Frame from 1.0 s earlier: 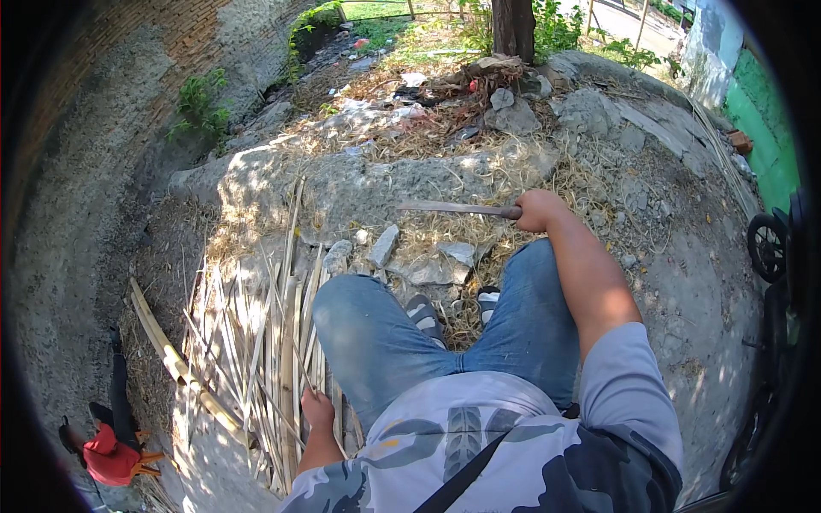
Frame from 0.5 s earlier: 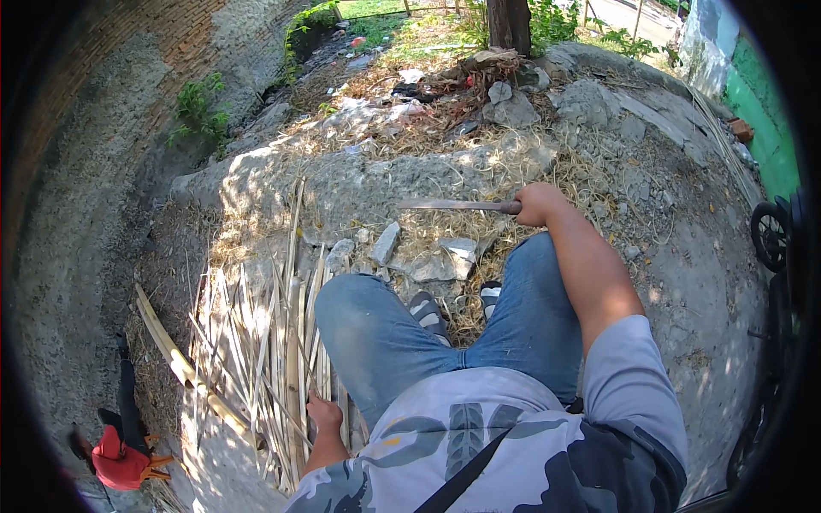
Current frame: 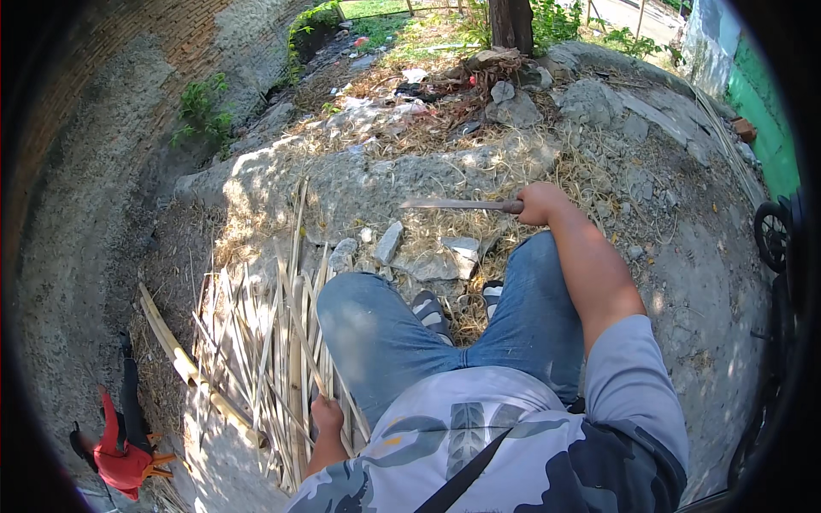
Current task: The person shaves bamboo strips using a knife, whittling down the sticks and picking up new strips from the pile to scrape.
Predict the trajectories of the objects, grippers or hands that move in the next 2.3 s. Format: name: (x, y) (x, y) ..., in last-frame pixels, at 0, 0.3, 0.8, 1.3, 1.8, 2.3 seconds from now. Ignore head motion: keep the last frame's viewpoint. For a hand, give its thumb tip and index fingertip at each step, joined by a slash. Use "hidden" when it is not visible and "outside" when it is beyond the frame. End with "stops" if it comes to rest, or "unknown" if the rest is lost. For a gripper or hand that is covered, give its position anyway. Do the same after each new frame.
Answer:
machete with wooden handle: (466, 204) (466, 198) (421, 130) (353, 254) (348, 206) (357, 211)
long bamboo strip: (303, 341) (300, 337) (282, 259) (377, 190) (370, 198) (374, 211)
left hand: (332, 400)/(326, 400) (310, 386)/(309, 385) (296, 338)/(312, 346) (356, 296)/(360, 308) (356, 309)/(359, 321) (358, 322)/(361, 328)
right hand: (525, 216)/(522, 209) (526, 213)/(523, 205) (493, 183)/(499, 173) (445, 232)/(443, 221) (445, 221)/(444, 208) (447, 222)/(447, 212)

